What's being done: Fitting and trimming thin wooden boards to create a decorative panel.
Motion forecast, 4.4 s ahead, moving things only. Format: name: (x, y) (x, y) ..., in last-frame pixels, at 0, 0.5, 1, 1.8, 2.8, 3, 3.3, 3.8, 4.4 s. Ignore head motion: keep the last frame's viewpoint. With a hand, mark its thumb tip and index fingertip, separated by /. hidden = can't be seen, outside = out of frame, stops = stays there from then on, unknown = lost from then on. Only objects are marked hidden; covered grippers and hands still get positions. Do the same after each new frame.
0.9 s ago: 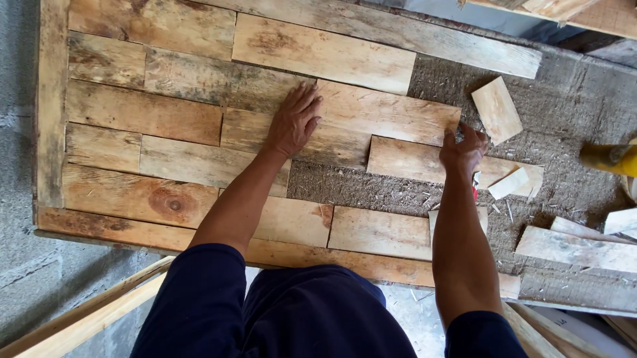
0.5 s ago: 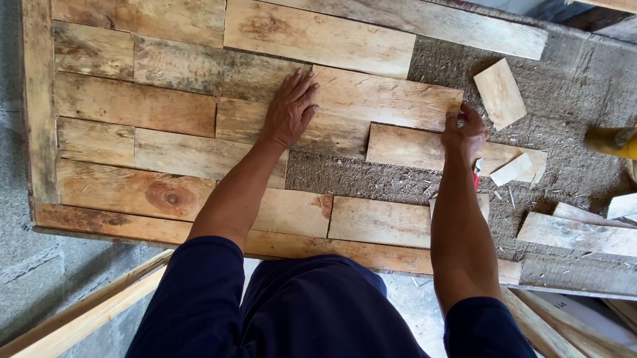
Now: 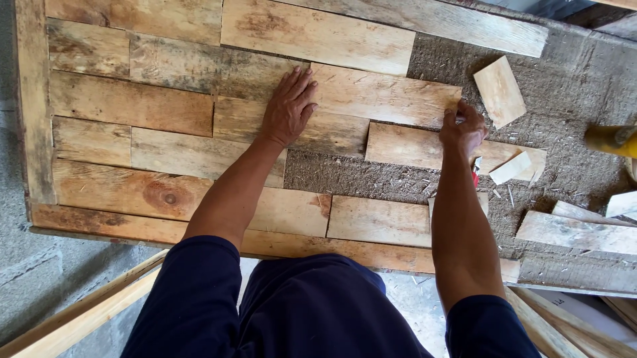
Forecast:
left hand: (317, 103)/(316, 81) (320, 100)/(311, 90) (319, 103)/(304, 71) (322, 105)/(303, 59) stops
right hand: (447, 113)/(461, 105) (444, 117)/(463, 96) (395, 99)/(405, 64) (409, 94)/(424, 58) (410, 84)/(419, 53) (409, 77)/(411, 44) (411, 68)/(413, 40) (412, 62)/(414, 41) (412, 52)/(411, 40)

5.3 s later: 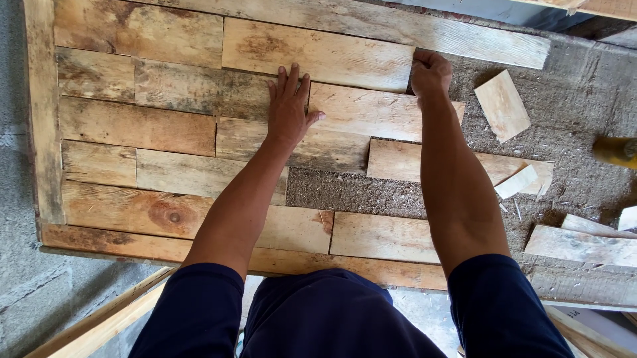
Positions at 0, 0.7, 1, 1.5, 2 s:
left hand: (325, 116)/(307, 74) (326, 115)/(306, 72) (325, 114)/(305, 71) (322, 114)/(307, 74) (311, 107)/(294, 75)
right hand: (415, 62)/(413, 55) (390, 121)/(413, 97) (390, 117)/(413, 94) (392, 126)/(414, 97) (430, 154)/(464, 134)

